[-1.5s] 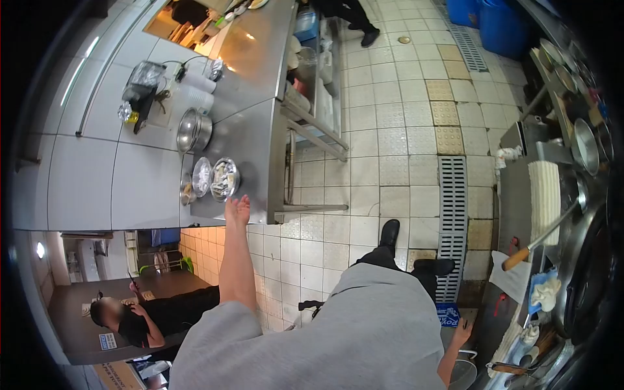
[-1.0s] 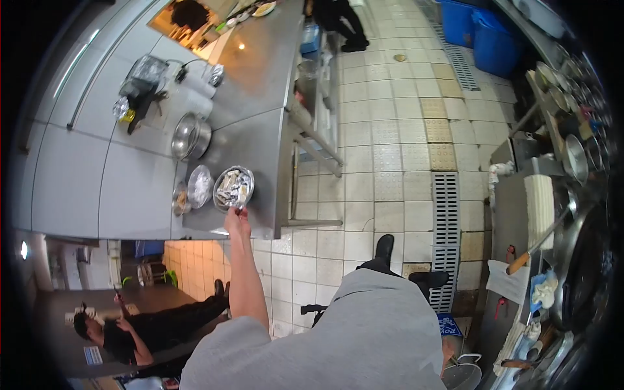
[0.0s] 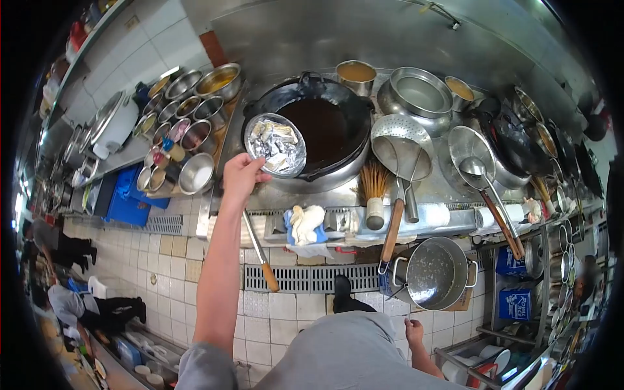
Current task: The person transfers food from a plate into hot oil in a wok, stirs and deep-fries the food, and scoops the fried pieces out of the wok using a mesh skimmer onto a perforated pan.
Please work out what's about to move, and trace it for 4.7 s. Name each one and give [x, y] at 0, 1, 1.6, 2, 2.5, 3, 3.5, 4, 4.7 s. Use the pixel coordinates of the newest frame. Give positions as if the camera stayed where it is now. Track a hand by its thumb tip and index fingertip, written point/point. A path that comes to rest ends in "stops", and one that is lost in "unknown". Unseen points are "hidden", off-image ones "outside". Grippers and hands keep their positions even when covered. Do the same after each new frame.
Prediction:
shallow round steel plate: [275, 145] [288, 114] [244, 164] [228, 188] [253, 176] [266, 148] [285, 135] [276, 148] [253, 144]
long metal tongs: hidden hidden hidden [400, 293] [408, 281] [514, 223] [357, 155] [324, 155] [323, 135]
batch of battered food pieces: [274, 144] [315, 131] stops
battered food strip: hidden [295, 107] [254, 152] [242, 174] [265, 162] [274, 135] [297, 121] [286, 139] [257, 137]
battered food strip: hidden [299, 123] [265, 165] [252, 190] [275, 179] [286, 153] [304, 142] [290, 160] [264, 153]
left hand: [261, 157]/[259, 165] [280, 128]/[275, 139] [233, 184]/[233, 190] [215, 212]/[216, 215] [237, 197]/[238, 202] [258, 172]/[258, 182] [272, 161]/[269, 171] [262, 170]/[260, 179] [247, 160]/[245, 170]
right hand: [406, 321]/[410, 322] [411, 308]/[415, 308] [399, 290]/[407, 286] [402, 296]/[409, 290] [412, 289]/[420, 285] [515, 277]/[527, 267] [400, 176]/[404, 153] [373, 176]/[367, 141] [359, 155]/[356, 142]

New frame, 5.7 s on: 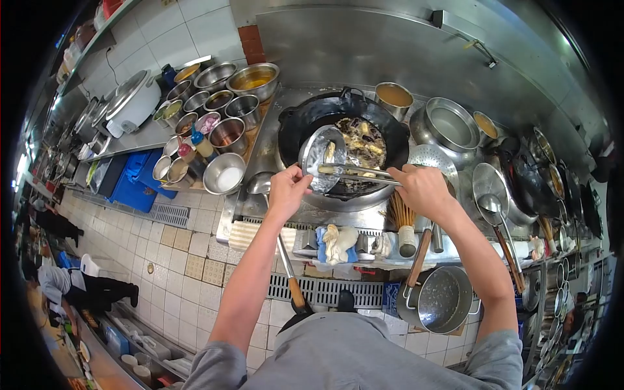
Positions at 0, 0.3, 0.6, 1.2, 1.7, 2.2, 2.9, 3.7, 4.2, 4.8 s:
shallow round steel plate: [323, 159] [308, 157] [314, 156] [301, 155] [280, 182] [269, 230] [207, 352] outside hidden hidden
long metal tongs: [363, 174] [375, 170] [369, 170] [376, 176] [412, 180] [401, 153] hidden hidden [418, 355] [416, 312]
batch of battered food pieces: [362, 147] [362, 147] [362, 147] [362, 147] [362, 147] [350, 150] [345, 153] stops
battered food strip: [331, 152] [313, 153] [318, 150] hidden hidden hidden hidden hidden hidden hidden
left hand: [310, 176]/[305, 183] [301, 172]/[296, 182] [306, 175]/[303, 184] [297, 172]/[296, 182] [267, 206]/[266, 213] [261, 263]/[261, 268] [215, 372]/[217, 372] outside outside outside
right hand: [406, 188]/[397, 174] [413, 185]/[411, 177] [398, 192]/[398, 178] [400, 196]/[401, 186] [443, 195]/[440, 184] [423, 161]/[421, 158] [468, 150]/[474, 150] [455, 308]/[463, 302] [414, 375]/[425, 369] [411, 318]/[417, 312]

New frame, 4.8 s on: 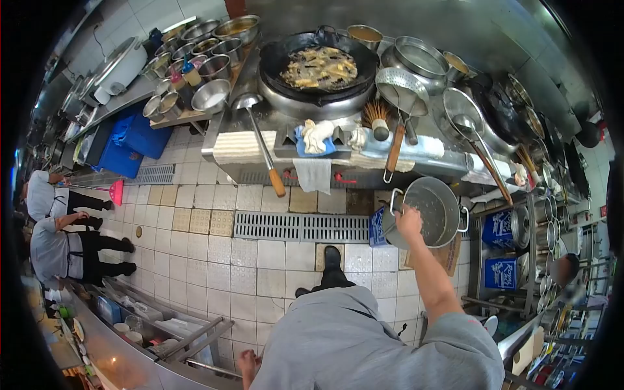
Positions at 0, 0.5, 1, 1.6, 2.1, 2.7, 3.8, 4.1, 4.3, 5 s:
mesh skimmer with wooden handle: [403, 105] [404, 98] [347, 52] [314, 54] [340, 51] [340, 48] [406, 84] [398, 93] [404, 98] [404, 98]
left hand: [251, 349]/[251, 350] [267, 313]/[264, 310] [271, 304]/[267, 302] [260, 304]/[258, 303] [259, 308]/[257, 307] [252, 301]/[249, 300] [251, 297]/[247, 294] [248, 292]/[245, 290] [248, 289]/[243, 285] [305, 178]/[293, 175]
right hand: [397, 212]/[403, 207] [401, 151]/[406, 155] [408, 127]/[408, 115] [365, 107]/[367, 93] [365, 101]/[368, 90] [363, 100]/[366, 93] [404, 137]/[414, 130] [399, 150]/[411, 140] [403, 148]/[416, 142] [378, 332]/[375, 336]

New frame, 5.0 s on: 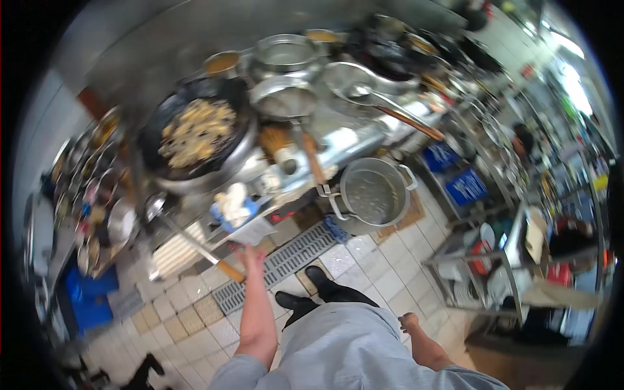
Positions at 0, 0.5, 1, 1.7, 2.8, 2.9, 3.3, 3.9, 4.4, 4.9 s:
mesh skimmer with wooden handle: [289, 109] [289, 109] [289, 109] [289, 109] [289, 109] [289, 109] [289, 109] [289, 109] [289, 109] [253, 70]
thin white towel: [252, 232] [257, 234] [266, 256] [282, 260] [275, 259] [276, 259] [282, 261] [266, 264] [262, 258] [250, 232]
left hand: [249, 244]/[237, 246] [256, 238]/[252, 242] [268, 267]/[268, 268] [296, 287]/[295, 288] [290, 278]/[290, 278] [290, 279]/[289, 280] [299, 291]/[289, 287] [286, 308]/[286, 311] [286, 310]/[279, 310] [294, 323]/[288, 323]
right hand: [399, 318]/[400, 322] [436, 302]/[426, 318] [542, 365]/[514, 372] [569, 312]/[551, 320] [446, 275]/[443, 284] [427, 292]/[428, 297] [422, 303]/[425, 304] [393, 278]/[397, 279] [338, 184]/[337, 183] [321, 171]/[316, 165]

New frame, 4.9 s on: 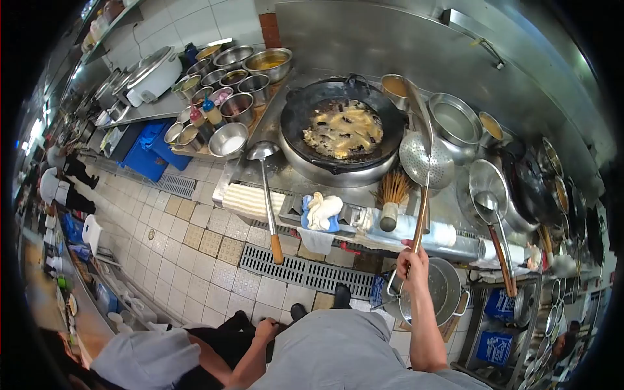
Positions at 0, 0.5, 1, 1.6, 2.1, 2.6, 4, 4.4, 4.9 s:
mesh skimmer with wooden handle: [420, 119] [322, 132] [347, 123] [338, 110] [418, 81] [326, 117] [371, 76] [413, 83] [386, 106]
left hand: [278, 326]/[274, 320] [282, 321]/[280, 320] [275, 339]/[273, 338] [265, 340]/[263, 338] [268, 349]/[266, 349] [260, 336]/[259, 335] [271, 346]/[269, 345] [271, 348]/[269, 346] [262, 334]/[260, 332]
right hand: [406, 253]/[406, 245] [392, 217]/[392, 201] [372, 203]/[372, 204] [380, 178]/[377, 183] [423, 146]/[427, 142] [347, 192]/[349, 192] [380, 146]/[384, 148] [427, 151]/[431, 144] [398, 175]/[398, 170]

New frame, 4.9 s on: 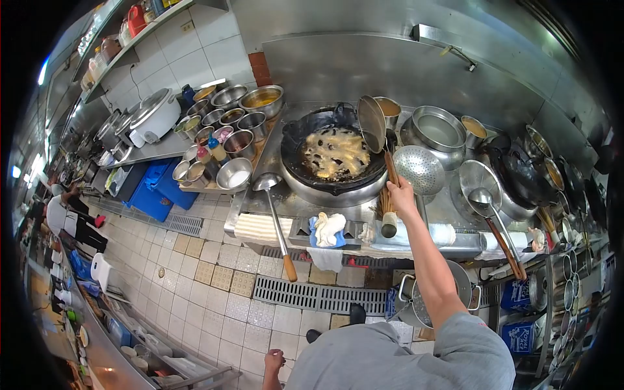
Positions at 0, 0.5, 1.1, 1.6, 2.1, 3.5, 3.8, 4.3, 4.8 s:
mesh skimmer with wooden handle: [372, 127] [346, 141] [340, 127] [375, 121] [342, 137] [397, 98] [375, 110] [336, 141] [313, 123]
batch of battered food pieces: [336, 152] [323, 156] [329, 159] [334, 153] [325, 151] [338, 150] [338, 150] [316, 157] [317, 156]
left hand: [282, 352]/[280, 351] [289, 371]/[287, 369] [292, 361]/[290, 360] [295, 362]/[292, 361] [289, 362]/[290, 362] [294, 355]/[294, 354] [291, 352]/[290, 352] [289, 361]/[288, 358] [289, 358]/[288, 354]
right hand: [389, 183]/[389, 179] [364, 182]/[365, 188] [371, 178]/[373, 179] [395, 175]/[396, 173] [362, 178]/[364, 182] [412, 155]/[419, 145] [406, 166]/[408, 158] [370, 184]/[370, 188] [355, 181]/[357, 181]

